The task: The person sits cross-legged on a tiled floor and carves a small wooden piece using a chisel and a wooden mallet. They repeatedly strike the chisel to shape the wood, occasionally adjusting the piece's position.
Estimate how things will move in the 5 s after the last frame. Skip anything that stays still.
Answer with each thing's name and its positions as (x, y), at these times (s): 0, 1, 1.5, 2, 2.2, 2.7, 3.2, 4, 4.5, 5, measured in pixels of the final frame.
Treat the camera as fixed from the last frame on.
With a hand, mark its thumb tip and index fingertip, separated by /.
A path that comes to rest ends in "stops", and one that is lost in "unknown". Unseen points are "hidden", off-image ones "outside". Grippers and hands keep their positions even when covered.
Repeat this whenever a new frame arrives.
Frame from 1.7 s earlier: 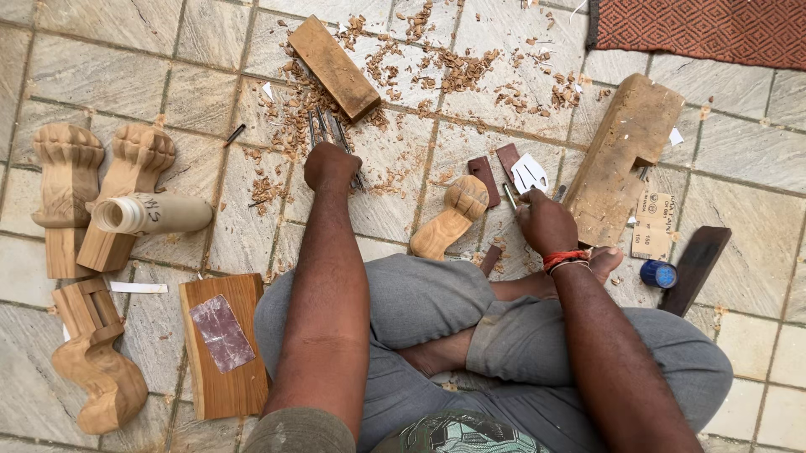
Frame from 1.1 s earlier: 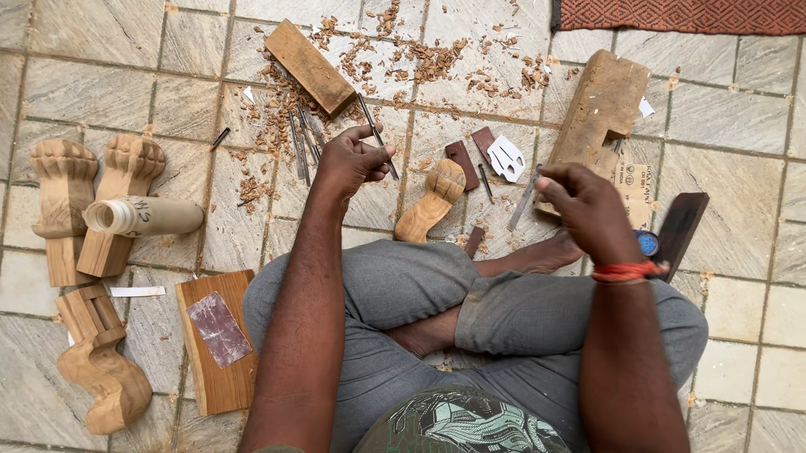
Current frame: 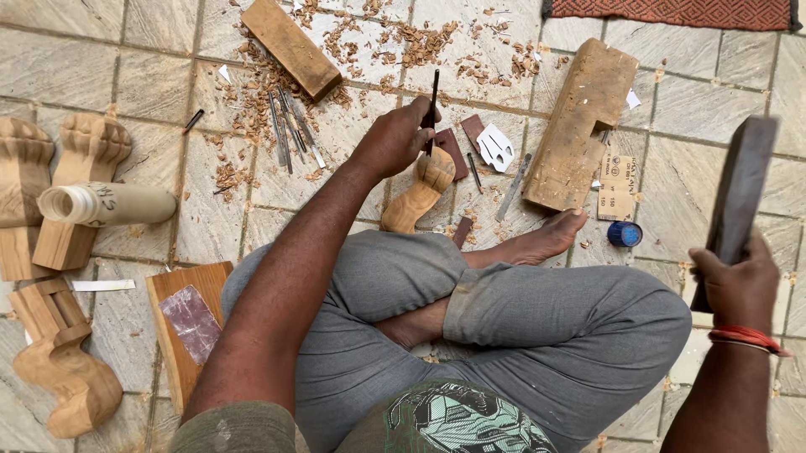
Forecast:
thin dark metal chisel: (433, 111) (441, 117) (440, 120) (439, 126) (442, 124) (439, 132) (433, 143) stops
long dark wooden mallet stick: (734, 211) (532, 89) (528, 83) (469, 105) (517, 90) (509, 87) (450, 120) (433, 113) (432, 126) (429, 106)
left hand: (432, 133)/(431, 118) (439, 136)/(436, 131) (438, 137)/(435, 131) (436, 142)/(433, 134) (436, 143)/(432, 138) (434, 145)/(431, 141) (429, 150)/(430, 144) (421, 155)/(426, 142) (421, 160)/(423, 138) (419, 163)/(423, 146)
right hand: (694, 253)/(722, 235) (522, 157)/(559, 79) (510, 154)/(546, 71) (499, 181)/(511, 101) (504, 163)/(543, 78) (491, 165)/(530, 83) (477, 190)/(497, 118) (464, 187)/(482, 114) (462, 203)/(465, 134) (464, 199)/(480, 125)

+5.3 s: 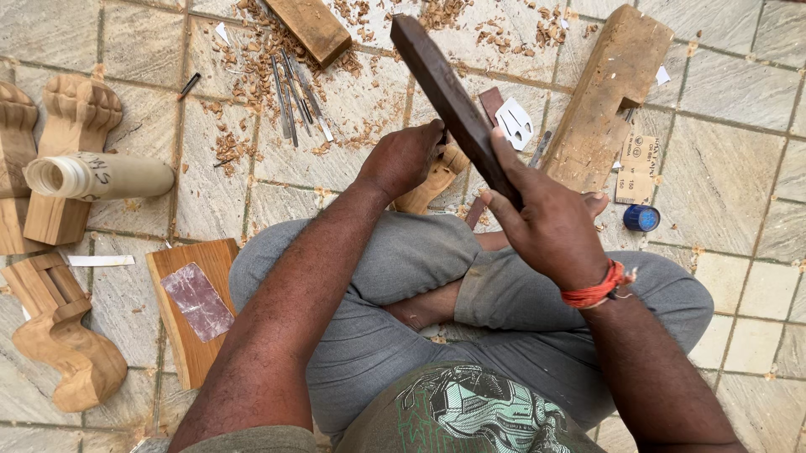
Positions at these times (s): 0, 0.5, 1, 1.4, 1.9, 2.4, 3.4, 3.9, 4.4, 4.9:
thin dark metal chisel: (445, 138) (444, 132) (448, 131) (446, 138) (454, 134) (424, 132) (423, 123) (423, 120) (450, 117) (458, 121)
long dark wooden mallet stick: (458, 113) (479, 100) (491, 95) (480, 120) (502, 155) (575, 123) (554, 163) (549, 162) (563, 142) (583, 139)
left hand: (431, 153)/(436, 128) (433, 149)/(437, 134) (433, 153)/(436, 135) (428, 154)/(439, 133) (426, 160)/(437, 147) (424, 152)/(421, 143) (421, 145)/(417, 137) (423, 139)/(420, 133) (451, 137)/(449, 129) (454, 136)/(456, 129)
right hand: (483, 197)/(500, 127) (498, 192)/(527, 122) (500, 188)/(528, 121) (505, 191)/(528, 126) (535, 197)/(543, 152) (619, 182)/(572, 164) (591, 239)/(519, 213) (587, 221)/(516, 209) (532, 208)/(563, 147) (542, 193)/(584, 139)

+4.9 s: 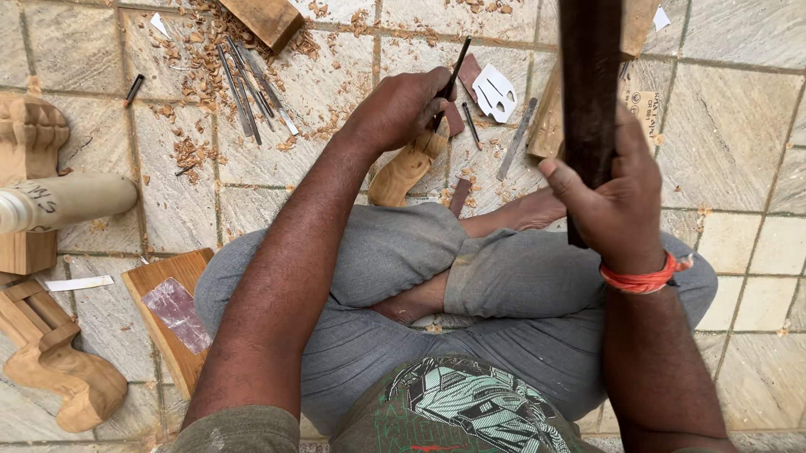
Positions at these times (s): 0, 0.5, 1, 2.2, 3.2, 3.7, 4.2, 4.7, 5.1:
thin dark metal chisel: (450, 84) (457, 87) (454, 90) (446, 103) (438, 115) (442, 116) (442, 121) (439, 124) (444, 118)
long dark wooden mallet stick: (589, 94) (588, 77) (621, 74) (604, 63) (464, 91) (516, 58) (535, 60) (464, 99) (505, 69)
left hand: (446, 102)/(448, 93) (445, 109)/(446, 102) (449, 108)/(448, 100) (434, 121)/(440, 103) (429, 127)/(431, 111) (426, 130)/(428, 122) (424, 136)/(432, 121) (416, 142)/(434, 113) (424, 136)/(433, 115)
right hand: (545, 163)/(591, 94) (565, 120)/(599, 64) (572, 101)/(592, 84) (558, 107)/(582, 88) (527, 124)/(539, 106) (539, 120)/(558, 102) (526, 129)/(552, 102) (519, 156)/(535, 132) (526, 153)/(547, 126)

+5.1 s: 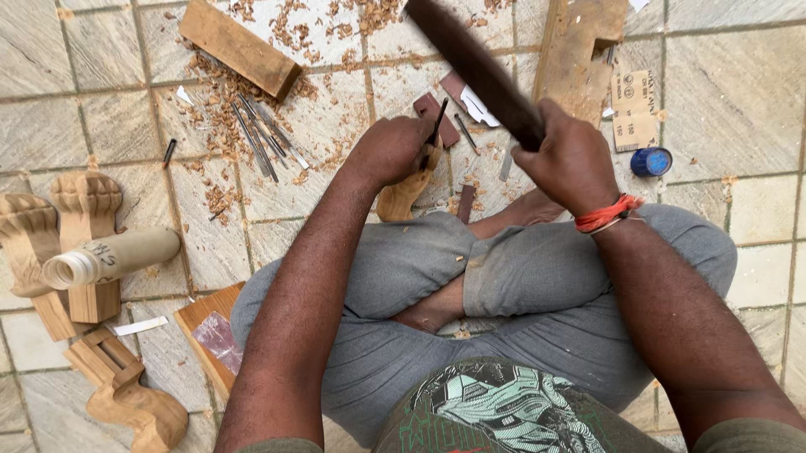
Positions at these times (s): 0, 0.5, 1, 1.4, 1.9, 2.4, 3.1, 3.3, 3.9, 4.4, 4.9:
thin dark metal chisel: (435, 128) (424, 151) (409, 143) (387, 116) (416, 159) (423, 162) (344, 134) (345, 110) (405, 148) (430, 175) (370, 132)
long dark wooden mallet stick: (476, 73) (465, 99) (560, 76) (562, 69) (533, 87) (574, 63) (548, 60) (521, 59) (627, 33) (712, 37) (710, 41)
small carved wooden paw leg: (408, 184) (408, 184) (408, 184) (408, 184) (429, 183) (422, 171) (411, 156) (411, 156) (405, 156) (371, 184) (379, 169)
left hand: (419, 147)/(424, 127) (421, 166)/(418, 153) (415, 161)/(404, 151) (395, 135)/(388, 127) (437, 206)/(398, 177) (421, 198)/(408, 182) (339, 126)/(351, 116) (362, 118)/(378, 128) (424, 187)/(393, 168) (403, 185)/(403, 176) (355, 175)/(353, 165)
right hand: (512, 147)/(528, 117) (521, 155)/(532, 125) (533, 126)/(548, 110) (531, 122)/(546, 106) (523, 126)/(530, 111) (558, 116)/(567, 96) (531, 99)/(535, 89) (511, 103)/(516, 94) (596, 59)/(598, 57) (668, 54)/(675, 49) (681, 58)/(681, 62)

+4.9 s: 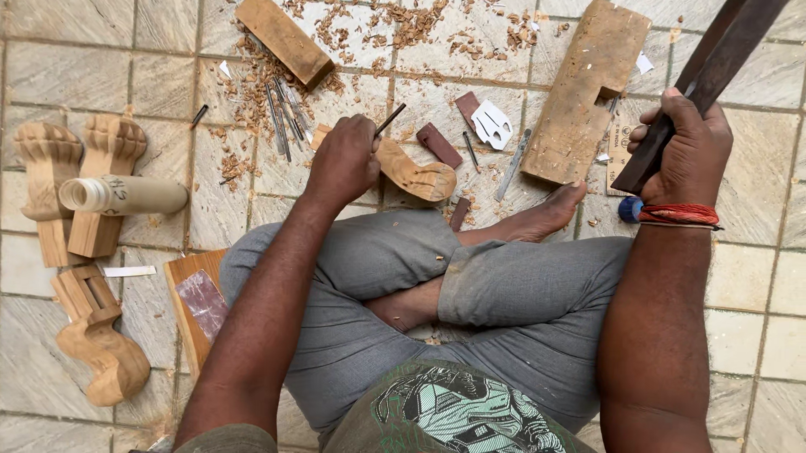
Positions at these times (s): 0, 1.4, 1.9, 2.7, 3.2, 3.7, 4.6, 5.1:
thin dark metal chisel: (387, 123) (349, 62) (476, 212) (444, 214) (414, 150) (424, 150) (444, 155) (456, 157)
long dark wooden mallet stick: (699, 82) (683, 66) (697, 104) (684, 140) (583, 129) (567, 138) (535, 151) (536, 145)
small carved wooden paw leg: (390, 164) (392, 172) (392, 172) (415, 230) (400, 217) stops
short rectangular wooden block: (285, 42) (310, 48) (429, 222) (444, 243) stops
left hand: (366, 160)/(366, 150) (324, 70)/(318, 52) (451, 217)/(448, 200) (431, 243)/(420, 218) (416, 146)/(433, 150) (435, 155)/(434, 158) (449, 158)/(452, 150) (456, 168)/(454, 162)
right hand: (672, 94)/(673, 98) (658, 86)/(654, 86) (662, 114)/(664, 113) (651, 145)/(658, 141) (562, 150)/(567, 137) (545, 151)/(552, 136) (513, 176)/(533, 131) (529, 173)/(533, 121)

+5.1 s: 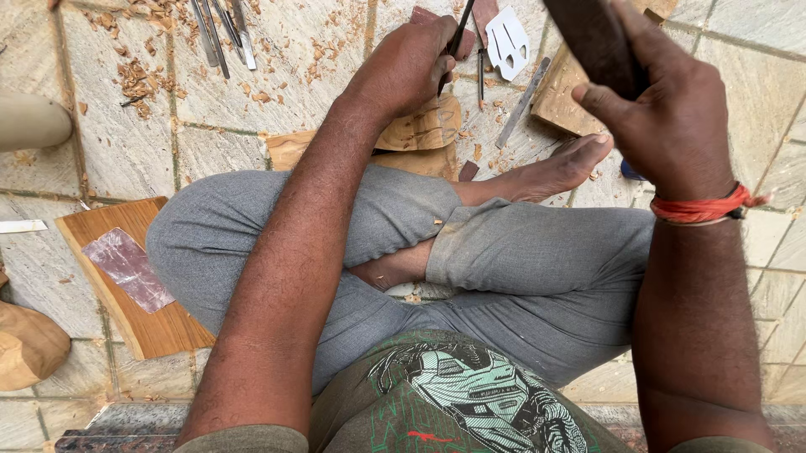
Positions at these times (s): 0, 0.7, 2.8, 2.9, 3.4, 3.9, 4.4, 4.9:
thin dark metal chisel: (456, 44) (454, 33) (434, 54) (438, 57) (449, 58) (460, 53) (474, 46) (405, 15)
long dark wooden mallet stick: (598, 48) (618, 34) hidden (537, 33) (583, 52) (600, 67) (589, 85) outside
left hand: (455, 60)/(452, 51) (442, 61)/(449, 47) (436, 63)/(423, 35) (438, 62)/(423, 32) (447, 65)/(439, 42) (449, 64)/(452, 42) (461, 64)/(462, 47) (427, 50)/(425, 40)
right hand: (574, 88)/(608, 9) (571, 60)/(598, 25) (554, 47)/(570, 30) (552, 51)/(573, 37) (564, 76)/(588, 40) (562, 103)/(593, 23) (555, 133)/(609, 48) (732, 258)/(745, 221)

